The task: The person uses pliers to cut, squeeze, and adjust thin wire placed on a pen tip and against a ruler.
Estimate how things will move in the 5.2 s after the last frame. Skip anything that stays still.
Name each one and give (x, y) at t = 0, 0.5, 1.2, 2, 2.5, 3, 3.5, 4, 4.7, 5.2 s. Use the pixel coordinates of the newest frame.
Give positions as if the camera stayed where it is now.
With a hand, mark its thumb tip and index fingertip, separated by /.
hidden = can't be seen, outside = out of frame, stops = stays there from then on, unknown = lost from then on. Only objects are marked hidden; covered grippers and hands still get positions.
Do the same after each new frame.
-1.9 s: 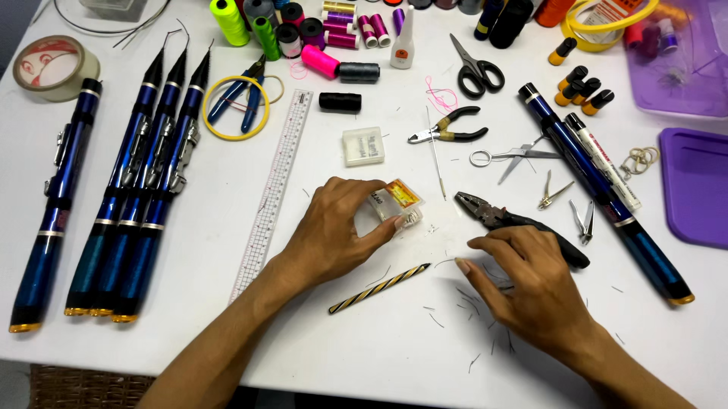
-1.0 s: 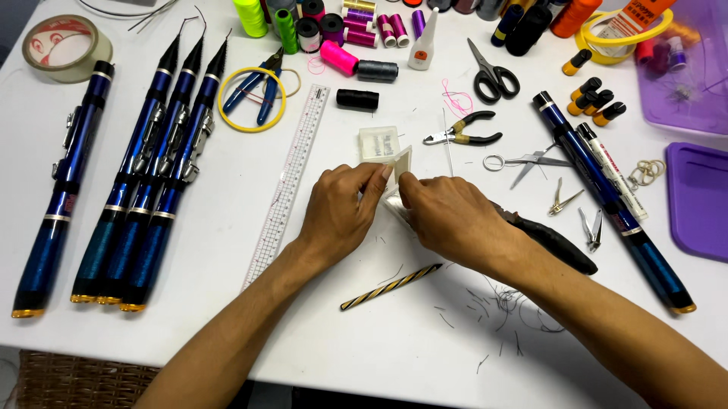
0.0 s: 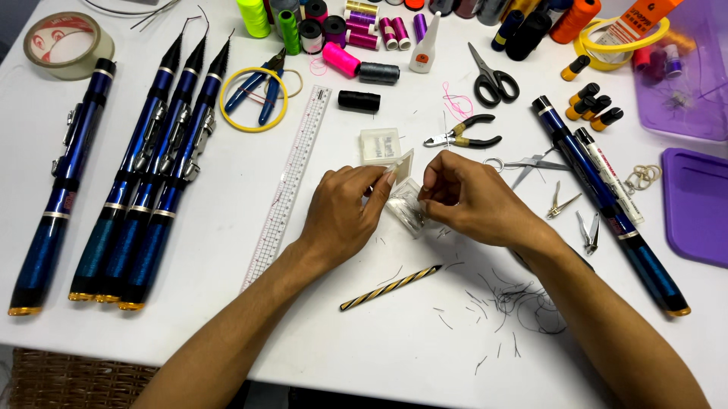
black and gold striped pen: (390, 287) (390, 287) (390, 287) (421, 266) (445, 249) (457, 269) (451, 271) hidden hidden hidden
left hand: (390, 175)/(392, 178) (396, 177)/(399, 173) (422, 233)/(417, 210) (400, 271)/(423, 271) (445, 253)/(455, 233) (461, 265)/(474, 244) (464, 263)/(475, 237) (468, 269)/(482, 246) (469, 270)/(480, 251) (466, 265)/(484, 253)
right hand: (420, 209)/(426, 190) (428, 212)/(425, 192) (490, 242)/(482, 228) (496, 238)/(490, 233) (486, 251)/(480, 242) (482, 266)/(488, 253) (485, 266)/(490, 257) (484, 270)/(494, 263) stops

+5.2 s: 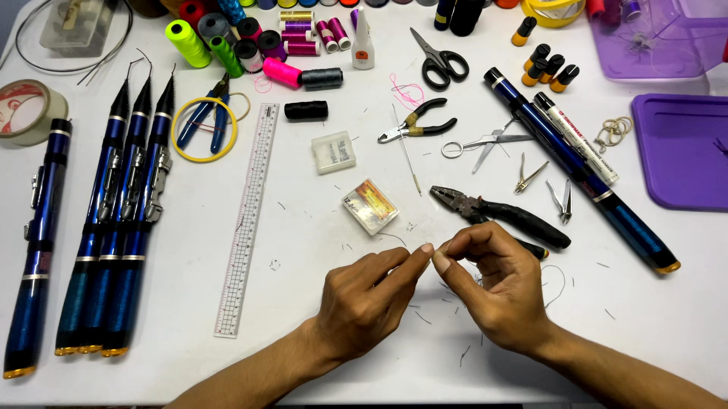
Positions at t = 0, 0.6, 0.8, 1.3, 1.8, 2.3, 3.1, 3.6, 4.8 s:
black and gold striped pen: hidden hidden (387, 279) (367, 310) hidden hidden hidden hidden hidden
left hand: (415, 262)/(426, 248) (418, 270)/(429, 246) (411, 267)/(427, 244) (404, 268)/(423, 248) (415, 278)/(435, 266) (414, 278)/(433, 274) (417, 284)/(431, 273) (413, 280)/(426, 268) (397, 262)/(405, 244)
right hand: (440, 261)/(452, 255) (447, 261)/(450, 249) (461, 250)/(457, 246) (460, 253)/(456, 250) (436, 286)/(432, 253) (437, 276)/(431, 264) (446, 275)/(436, 276) (454, 272)/(431, 270) (476, 235)/(487, 201)

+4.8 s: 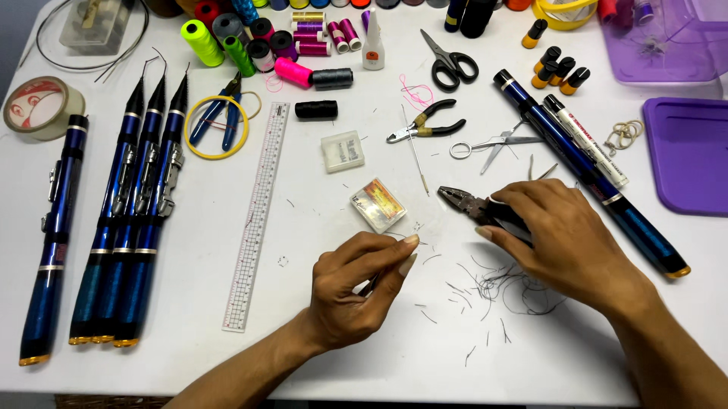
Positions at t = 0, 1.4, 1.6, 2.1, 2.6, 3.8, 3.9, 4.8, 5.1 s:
large black-handled pliers: (491, 212) (474, 277) (474, 278) (474, 280) (472, 280) (475, 287) (475, 290) (483, 278) (475, 281)
left hand: (405, 260)/(413, 242) (401, 272)/(408, 262) (401, 273)/(405, 264) (398, 276)/(407, 266) (399, 272)/(403, 265) (395, 278)/(407, 266) (395, 284)/(406, 275) (401, 273)/(409, 268) (394, 274)/(404, 275)
right hand: (483, 236)/(495, 201) (461, 300)/(507, 298) (461, 303)/(507, 299) (463, 306)/(514, 304) (460, 305)/(506, 301) (462, 301)/(510, 302) (478, 295)/(520, 307) (482, 268)/(528, 296) (459, 297)/(509, 295)

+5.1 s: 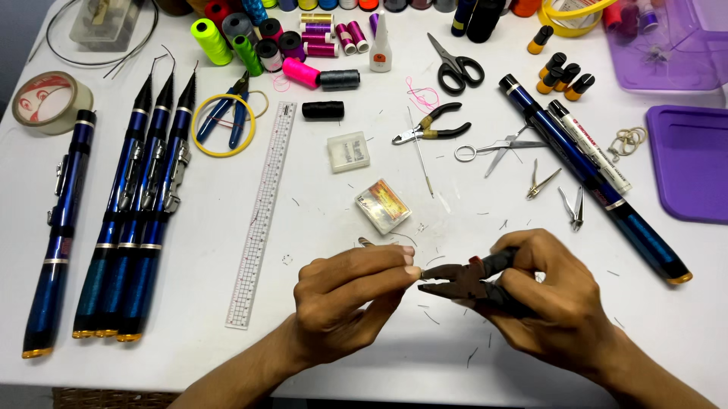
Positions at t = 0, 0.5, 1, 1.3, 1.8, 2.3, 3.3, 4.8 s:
left hand: (401, 273)/(411, 273) (401, 275)/(412, 273) (403, 271)/(408, 266) (402, 267)/(404, 264) (401, 268)/(400, 261) (405, 269)/(403, 260) (401, 271)/(411, 268) (403, 272)/(411, 267)
right hand: (464, 298)/(513, 296) (458, 318)/(505, 320) (458, 288)/(512, 302) (453, 296)/(505, 301) (464, 273)/(514, 297) (480, 271)/(517, 293) (459, 311)/(502, 316) (458, 313)/(500, 314)

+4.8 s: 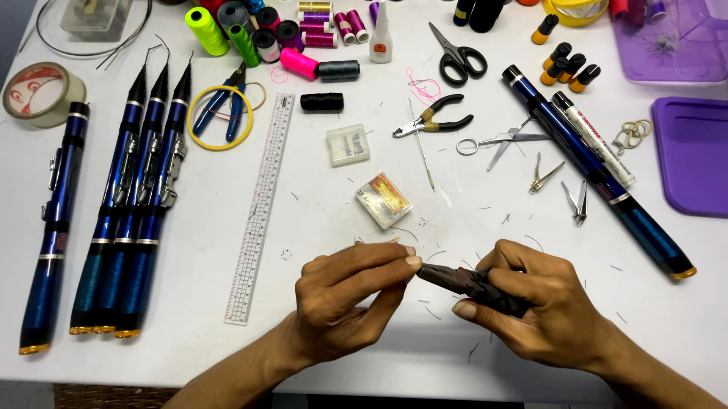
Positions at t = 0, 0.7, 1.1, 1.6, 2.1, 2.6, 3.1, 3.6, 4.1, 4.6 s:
black and gold striped pen: (361, 242) (365, 242) (368, 243) (369, 233) (405, 308) (396, 305) (389, 302) stops
large black-handled pliers: (478, 289) (478, 293) (480, 292) (478, 292) (490, 282) (488, 272) (483, 270) (478, 268) (478, 269) (470, 274)
clear plastic ruler: (260, 204) (260, 204) (260, 204) (260, 204) (260, 204) (260, 204) (260, 204) (263, 159) (255, 170) (287, 204)
left hand: (405, 268)/(413, 264) (399, 270)/(415, 270) (400, 275)/(417, 273) (403, 269)/(417, 267) (437, 282)/(436, 254) (433, 272)/(426, 269) (309, 173)/(296, 161) (252, 195)/(255, 177) (247, 173)/(247, 168) (295, 166)/(308, 146)
right hand: (460, 309)/(503, 310) (459, 311)/(498, 312) (485, 307)/(463, 281) (484, 303)/(468, 286) (495, 293)/(482, 285) (490, 281)/(479, 277) (485, 279)/(475, 274) (478, 277)/(473, 276) (478, 278)/(473, 277) (468, 284)/(469, 284)

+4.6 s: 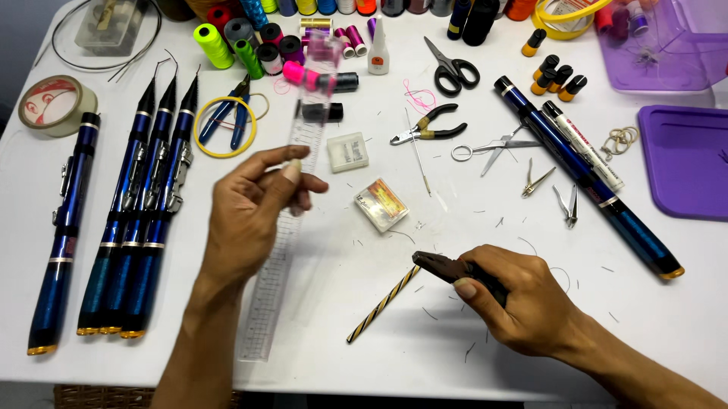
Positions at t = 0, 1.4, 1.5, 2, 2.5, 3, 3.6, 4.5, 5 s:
large black-handled pliers: (464, 273) (423, 315) (422, 317) (422, 317) (427, 317) (427, 305) (455, 268) (467, 255) (462, 262)
clear plastic ruler: (290, 199) (377, 231) (377, 232) (380, 232) (385, 233) (374, 217) (280, 209) (295, 201) (295, 201)
left hand: (297, 169)/(309, 151) (377, 233)/(412, 194) (380, 235)/(417, 197) (387, 235)/(417, 199) (399, 245)/(409, 197) (390, 222)/(381, 174) (298, 177)/(273, 156) (405, 242)/(401, 215) (411, 246)/(411, 226)
right hand: (462, 281)/(464, 283) (419, 324)/(428, 316) (417, 327)/(427, 321) (417, 326)/(444, 328) (415, 329)/(422, 320) (416, 316)/(432, 307) (437, 286)/(475, 268) (446, 271)/(506, 287) (447, 280)/(496, 299)

